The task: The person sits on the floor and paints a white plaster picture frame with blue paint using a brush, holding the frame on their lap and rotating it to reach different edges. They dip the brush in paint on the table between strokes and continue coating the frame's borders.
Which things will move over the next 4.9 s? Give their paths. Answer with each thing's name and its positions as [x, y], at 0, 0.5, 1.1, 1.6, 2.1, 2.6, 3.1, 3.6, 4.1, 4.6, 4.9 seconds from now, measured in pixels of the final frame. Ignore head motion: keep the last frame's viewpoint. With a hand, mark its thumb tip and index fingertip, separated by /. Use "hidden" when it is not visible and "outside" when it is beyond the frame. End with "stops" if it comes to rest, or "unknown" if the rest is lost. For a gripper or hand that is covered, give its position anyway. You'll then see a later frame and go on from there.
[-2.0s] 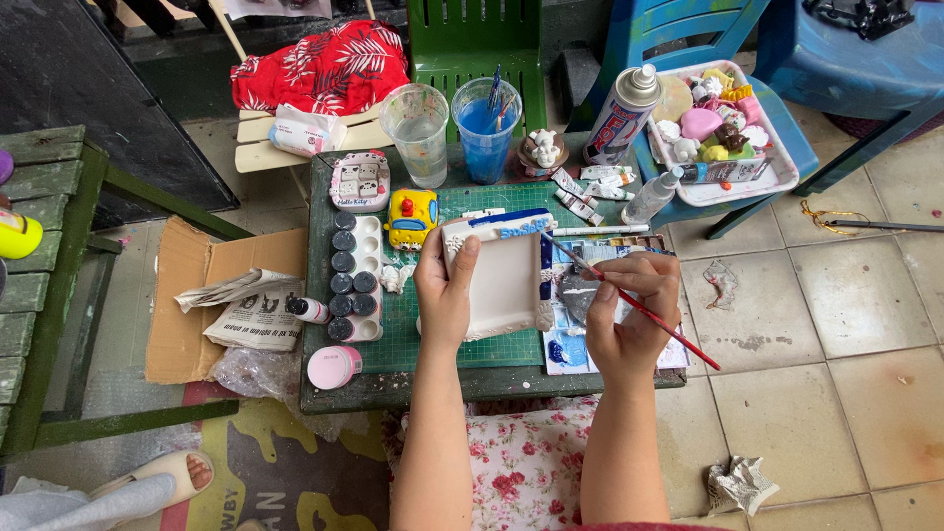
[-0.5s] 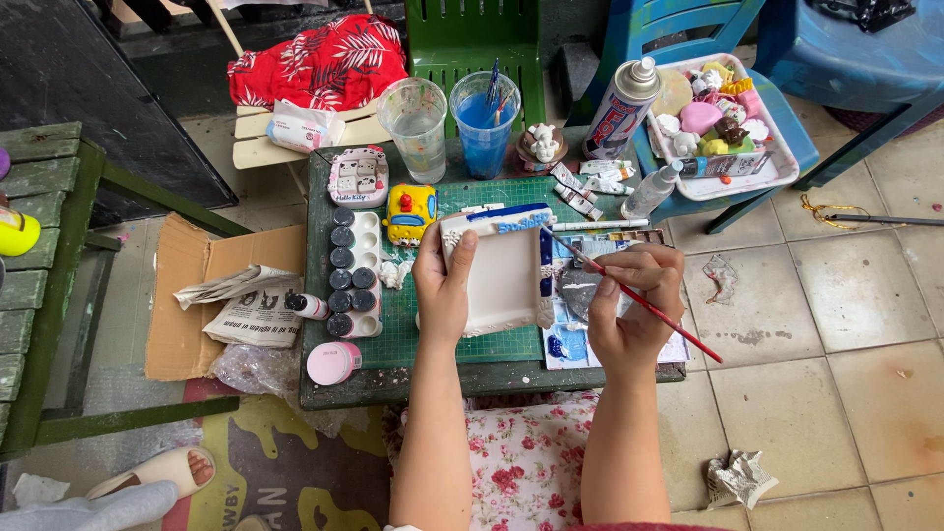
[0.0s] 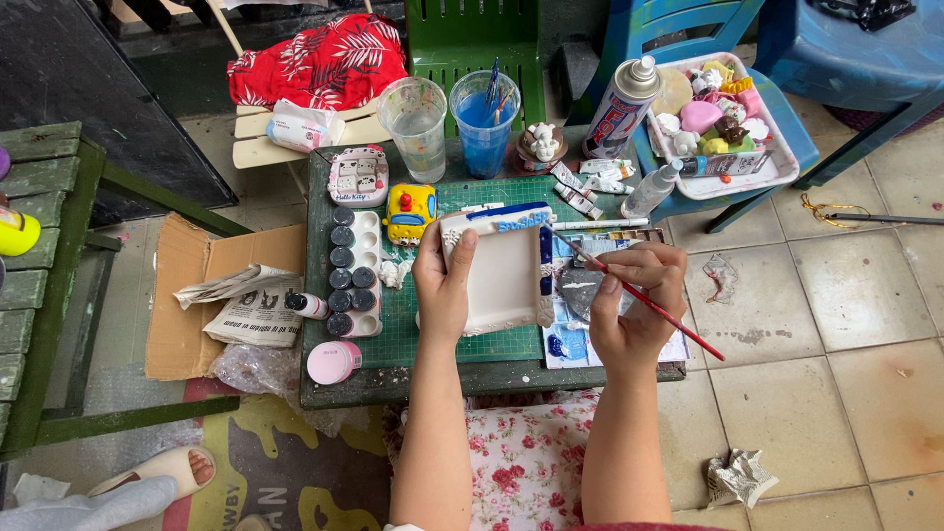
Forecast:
red-handled paintbrush: [636, 292] [634, 292] [633, 289] [630, 289] [657, 293] [621, 287] [613, 290] [606, 291] [606, 294] [629, 296] [774, 311]
right hand: [608, 271]/[620, 275] [608, 269]/[622, 275] [606, 266]/[616, 271] [603, 268]/[614, 272] [628, 269]/[640, 273] [595, 268]/[606, 274] [590, 272]/[602, 275] [586, 272]/[597, 276] [581, 272]/[597, 278] [601, 273]/[616, 278] [757, 298]/[776, 300]

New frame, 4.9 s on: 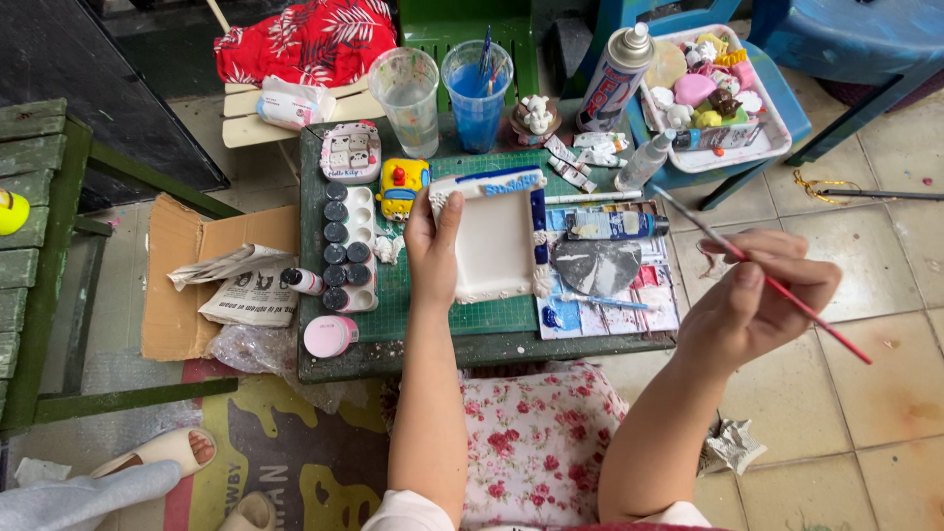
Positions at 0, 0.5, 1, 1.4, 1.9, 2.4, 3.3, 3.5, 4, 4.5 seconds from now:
red-handled paintbrush: [761, 274] [633, 338] [611, 333] [615, 333] [687, 307] [640, 265] [620, 269] stops
right hand: [746, 261]/[764, 264] [620, 330]/[622, 326] [592, 325]/[596, 318] [599, 323]/[602, 317] [672, 291]/[680, 297] [620, 244]/[637, 251] [596, 248]/[611, 255] stops

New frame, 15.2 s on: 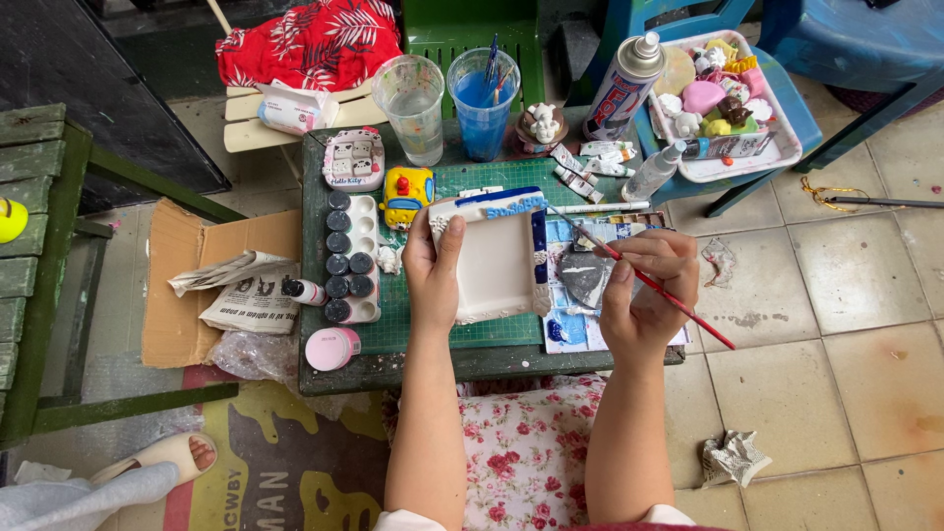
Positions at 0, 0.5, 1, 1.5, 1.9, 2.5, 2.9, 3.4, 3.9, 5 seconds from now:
white and blue plaster picture frame: [491, 254] [492, 254] [493, 254] [502, 254] [504, 248] [516, 382] [528, 445] [516, 470] [483, 437] [467, 386]
red-handled paintbrush: [640, 276] [642, 289] [627, 283] [709, 259] [747, 254] [716, 398] [711, 455] [707, 470] [716, 470] [635, 344]
left hand: [455, 222]/[458, 207] [456, 220]/[459, 207] [459, 221]/[462, 207] [447, 211]/[465, 211] [448, 207]/[463, 203] [487, 402]/[472, 358] [507, 478]/[485, 425] [473, 499]/[463, 425] [404, 433]/[415, 380] [399, 374]/[428, 340]
right hand: [620, 255]/[636, 264] [619, 263]/[638, 272] [603, 260]/[621, 267] [709, 250]/[715, 256] [754, 254]/[755, 255] [631, 416]/[691, 417] [592, 476]/[674, 480] [586, 489]/[670, 499] [655, 486]/[684, 476] [615, 324]/[611, 321]

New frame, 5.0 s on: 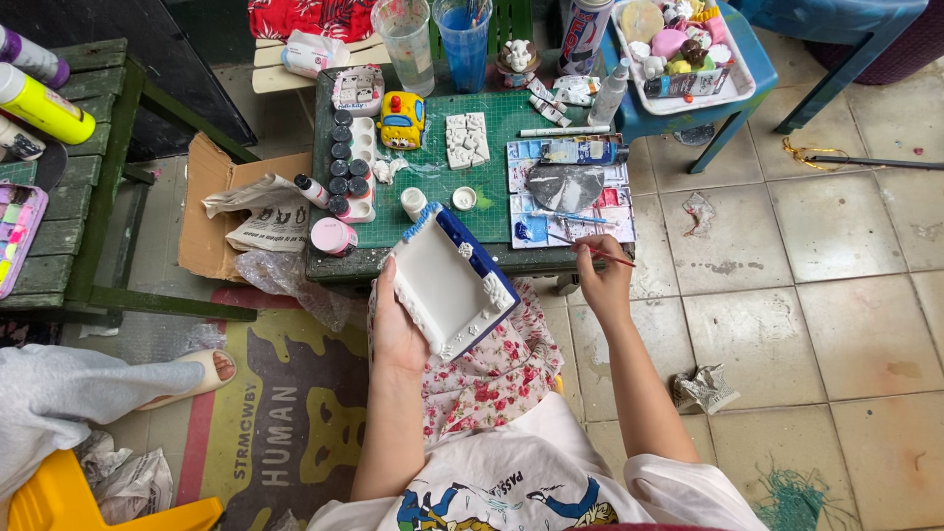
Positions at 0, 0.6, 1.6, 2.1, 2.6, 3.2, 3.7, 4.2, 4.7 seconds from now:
white and blue plaster picture frame: [447, 283] [434, 290] [428, 304] [439, 325] [445, 336] stops
red-handled paintbrush: [594, 251] [568, 245] [662, 297] [620, 409] [601, 440] [596, 439] [596, 446] [617, 441] [606, 451]
left hand: [387, 263]/[415, 244] [370, 273]/[404, 254] [386, 312]/[383, 283] [440, 353]/[406, 322] [459, 374]/[423, 345] [460, 378]/[423, 346] [460, 380]/[423, 347] [462, 381]/[424, 351] [461, 383]/[427, 354]
right hand: [577, 232]/[575, 230] [556, 233]/[558, 233] [675, 304]/[665, 303] [599, 400]/[612, 388] [576, 439]/[597, 422] [570, 432]/[590, 417] [569, 431]/[590, 420] [594, 435]/[610, 418] [577, 438]/[596, 429]

